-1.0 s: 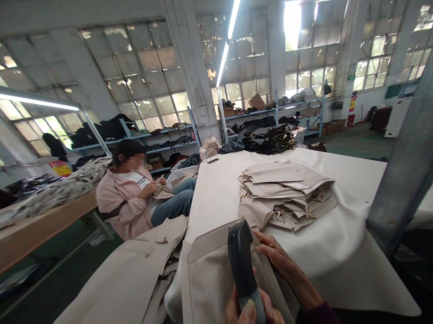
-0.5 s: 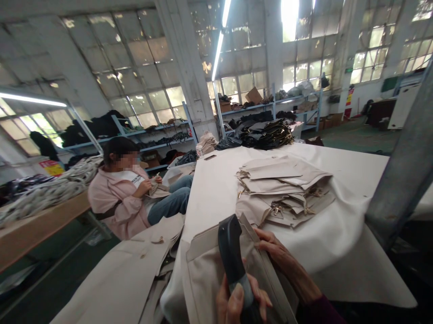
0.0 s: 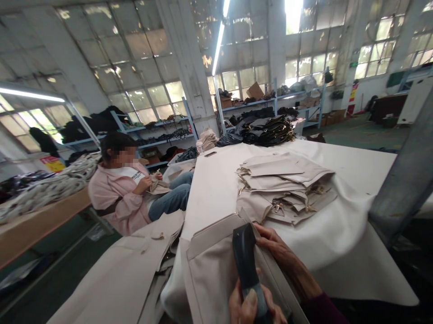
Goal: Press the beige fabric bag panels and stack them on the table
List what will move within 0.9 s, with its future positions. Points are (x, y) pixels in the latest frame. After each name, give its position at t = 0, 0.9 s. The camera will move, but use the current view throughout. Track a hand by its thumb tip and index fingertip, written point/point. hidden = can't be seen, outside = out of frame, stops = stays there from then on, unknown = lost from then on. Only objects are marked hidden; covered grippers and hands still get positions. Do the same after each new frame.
left hand: (252, 288)/(261, 269) (247, 293)/(252, 268)

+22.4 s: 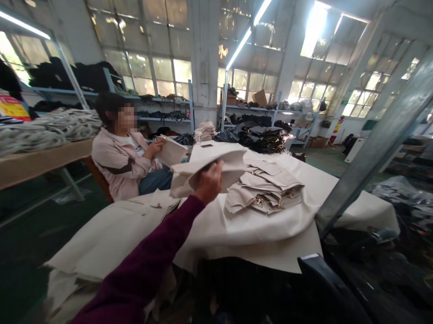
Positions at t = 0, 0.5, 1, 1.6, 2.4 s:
black handheld electric trimmer: hidden hidden (271, 253) (264, 223) (259, 219)
beige fabric bag panel: (206, 171) (207, 217) (206, 215) (204, 215) (202, 215)
left hand: (220, 176)/(224, 164) (224, 246)/(223, 238) (211, 226)/(219, 227) (212, 229)/(217, 227) (212, 229)/(215, 229)

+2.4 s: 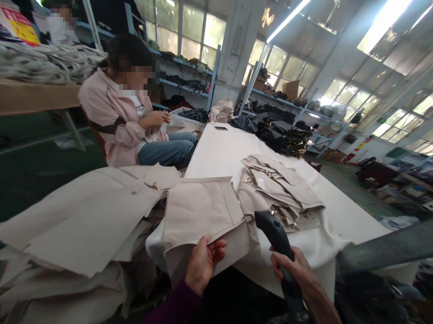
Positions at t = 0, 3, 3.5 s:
beige fabric bag panel: (203, 216) (199, 226) (200, 226)
left hand: (211, 237)/(216, 240) (212, 276)/(217, 269) (209, 185)/(207, 188)

